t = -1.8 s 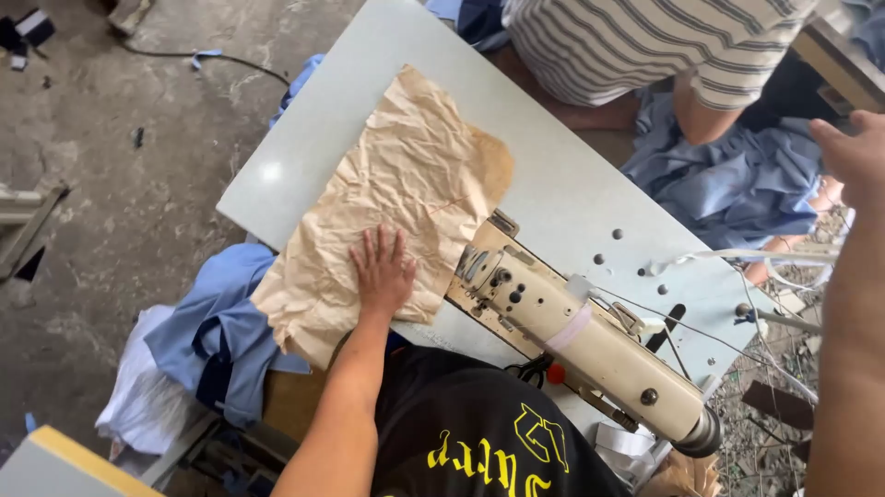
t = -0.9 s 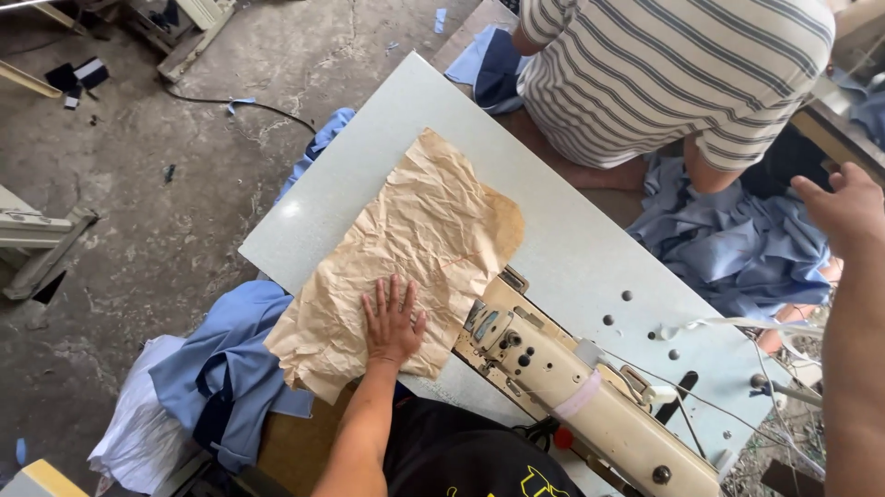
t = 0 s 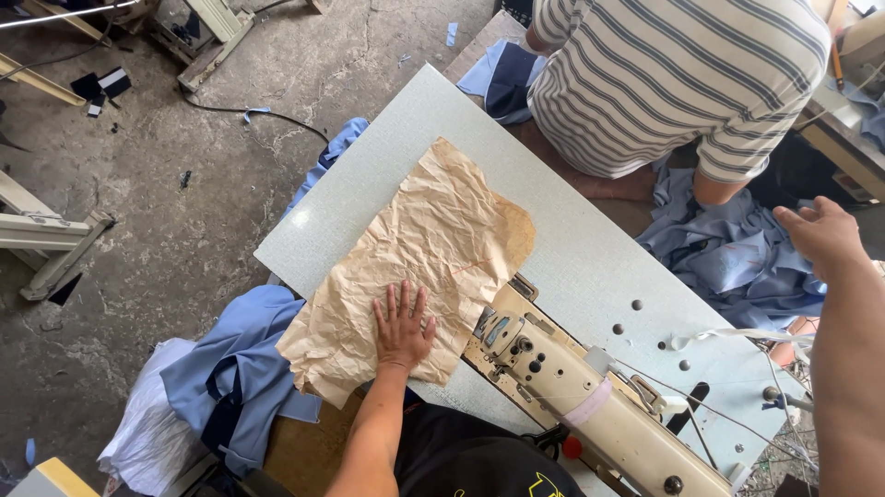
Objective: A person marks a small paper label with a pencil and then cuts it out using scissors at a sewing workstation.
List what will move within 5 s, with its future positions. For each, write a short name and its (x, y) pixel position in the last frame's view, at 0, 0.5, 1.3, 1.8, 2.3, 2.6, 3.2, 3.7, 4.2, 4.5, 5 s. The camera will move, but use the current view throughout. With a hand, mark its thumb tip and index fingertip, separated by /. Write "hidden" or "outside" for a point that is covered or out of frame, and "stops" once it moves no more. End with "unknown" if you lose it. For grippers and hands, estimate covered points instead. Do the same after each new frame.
crumpled brown pattern paper: (411, 271) (411, 271) (411, 271) (411, 271) (411, 271) (426, 266) (412, 260) (441, 232) (462, 252) stops
yellow pencil with eraser: (837, 66) hidden hidden (642, 343) (671, 311) (764, 304) outside (465, 451) (468, 458) (459, 437) (423, 382)
left hand: (433, 318)/(421, 285) (433, 319)/(421, 286) (438, 318)/(433, 286) (434, 323)/(429, 291) (435, 327)/(431, 293) (430, 311)/(426, 294) (384, 340)/(386, 313) (390, 285)/(401, 265) (394, 284)/(404, 266) (287, 316)/(289, 308) (267, 428)/(265, 423)
right hand: (778, 206)/(824, 201) (778, 208)/(823, 201) (721, 260)/(728, 260) (641, 358)/(652, 346) (670, 322)/(669, 321) (755, 326)/(757, 315) outside (467, 429)/(452, 420) (471, 436)/(453, 429) (445, 415)/(440, 416) (406, 353)/(399, 342)

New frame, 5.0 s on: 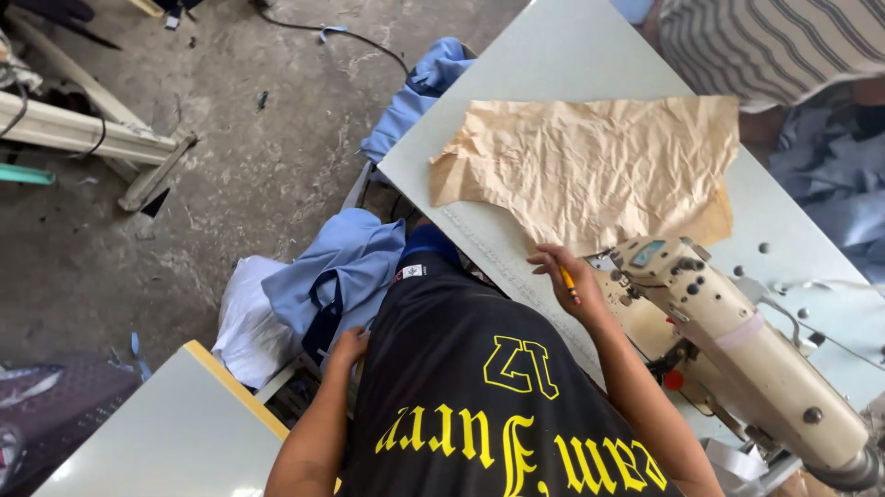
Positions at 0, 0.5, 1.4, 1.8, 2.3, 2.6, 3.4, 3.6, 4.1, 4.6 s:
crumpled brown pattern paper: (595, 168) (595, 168) (601, 227) (573, 242) (567, 250) (593, 277) (593, 277) hidden hidden hidden
yellow pencil with eraser: (568, 282) (534, 233) (483, 215) (492, 239) (500, 176) outside outside outside outside hidden
left hand: (374, 327)/(369, 324) (357, 271)/(354, 268) (152, 140)/(158, 144) unknown
right hand: (546, 257)/(536, 247) (510, 205)/(506, 196) (474, 199)/(506, 195) (471, 229)/(505, 213) (509, 157)/(529, 152) outside outside outside outside outside

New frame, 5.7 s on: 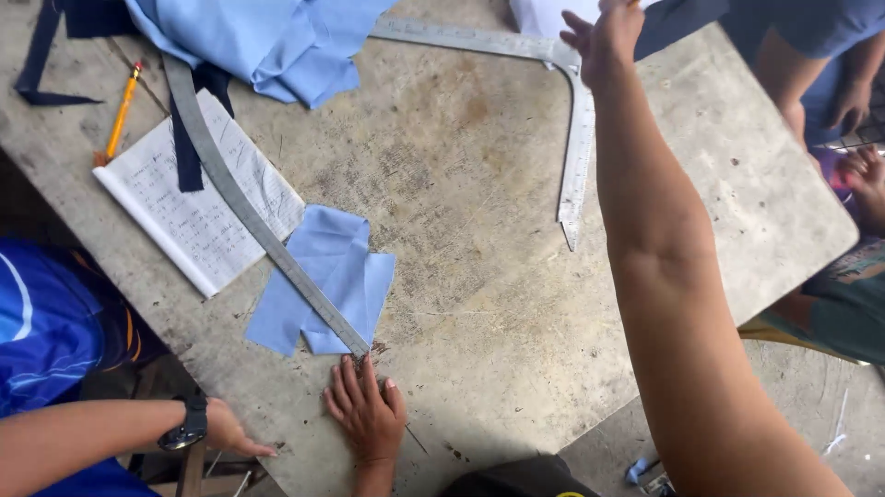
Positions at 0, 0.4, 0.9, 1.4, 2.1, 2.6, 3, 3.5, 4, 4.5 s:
yellow pencil with eraser: hidden hidden (525, 364) (548, 449) outside outside outside outside outside outside
white paper strip: (546, 17) (496, 161) (445, 309) (503, 451) outside outside outside outside outside outside
left hand: (387, 380)/(365, 357) (385, 383)/(364, 360) (383, 381)/(366, 360) (512, 475)/(501, 448) outside outside outside outside outside outside

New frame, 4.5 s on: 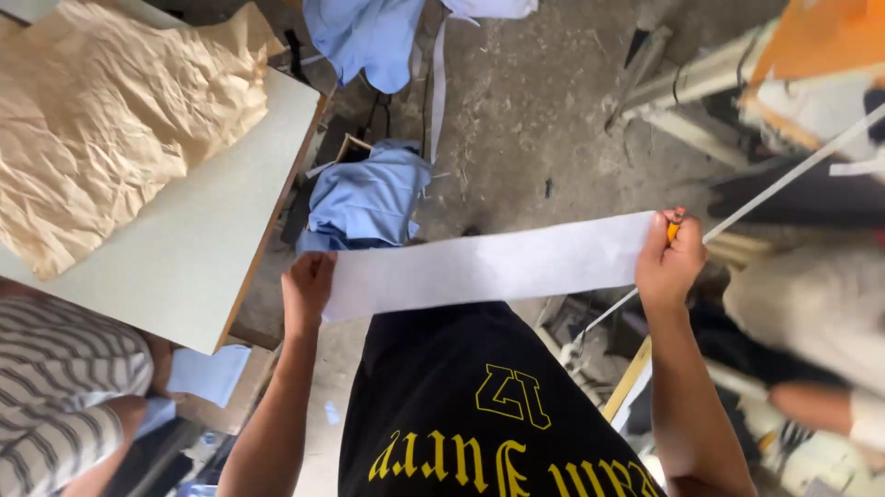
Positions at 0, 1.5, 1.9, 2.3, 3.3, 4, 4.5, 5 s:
crumpled brown pattern paper: (118, 124) (194, 185) (229, 228) (252, 149) (244, 101) (238, 152) (206, 155) (205, 130)
yellow pencil with eraser: (672, 231) outside outside outside outside outside outside outside
white paper strip: (491, 265) outside outside outside outside outside outside outside
left hand: (326, 259)/(326, 267) (301, 150)/(298, 161) (222, 146)/(236, 160) (65, 25)/(49, 68) outside/(21, 19) (93, 132)/(102, 154) (91, 90)/(103, 143) (74, 38)/(78, 92)
right hand: (664, 215)/(666, 217) outside outside outside outside outside outside outside/(38, 7)

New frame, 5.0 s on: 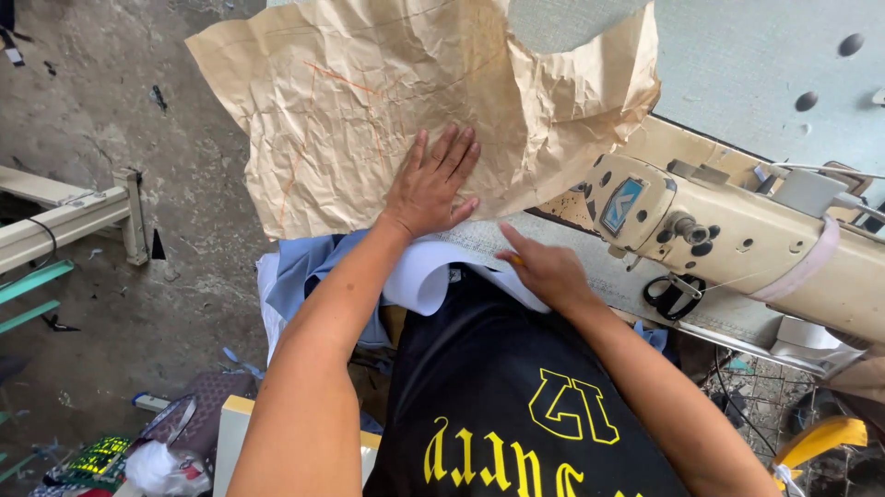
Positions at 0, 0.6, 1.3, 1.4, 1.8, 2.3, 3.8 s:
crumpled brown pattern paper: (422, 110) (423, 122) (415, 128) stops
yellow pencil with eraser: (516, 260) (509, 189) (511, 193) (511, 195) (514, 205) (511, 212) (559, 278)
white paper strip: (456, 265) (441, 292) (435, 297) (442, 288) (465, 282) (481, 278) (434, 251)
left hand: (481, 197)/(483, 142) (378, 170)/(349, 128) (352, 174)/(322, 133) (352, 176)/(322, 135) (359, 187)/(333, 148) (437, 299)/(434, 268) (402, 223)/(413, 197)
right hand: (509, 248)/(510, 221) (494, 189)/(515, 137) (497, 192)/(517, 140) (497, 194)/(516, 142) (499, 206)/(519, 147) (491, 223)/(505, 169) (579, 279)/(527, 235)

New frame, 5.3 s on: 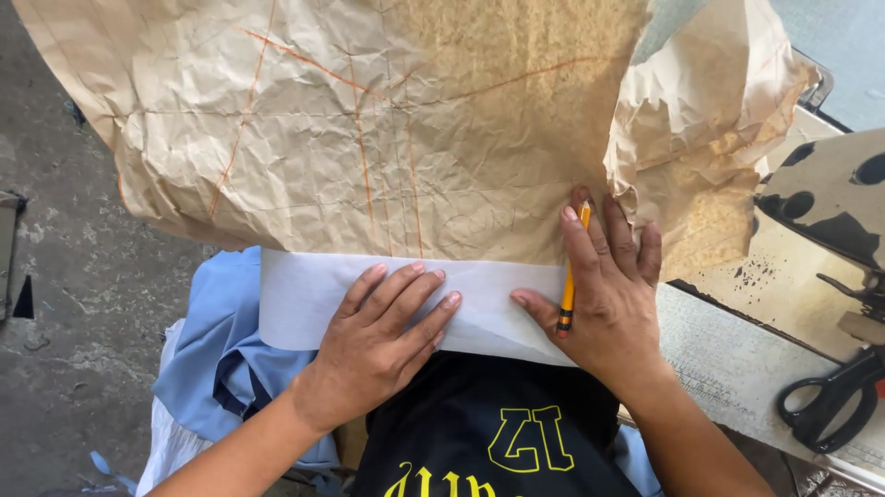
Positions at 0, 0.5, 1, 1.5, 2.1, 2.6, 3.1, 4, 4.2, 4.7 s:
yellow pencil with eraser: (574, 269) (637, 330) (564, 300) (535, 321) (538, 333) (554, 318) (546, 323) (551, 318) (568, 315) (562, 323)
white paper strip: (429, 304) (438, 305) (462, 298) (458, 301) (458, 297) (459, 297) stops
right hand: (513, 293)/(565, 216) (609, 319)/(613, 255) (502, 272)/(502, 264) (483, 280)/(498, 289) (487, 285)/(508, 306) (495, 277)/(516, 288) (493, 280)/(511, 294) (498, 272)/(518, 292) (504, 272)/(521, 289) (508, 271)/(524, 290)

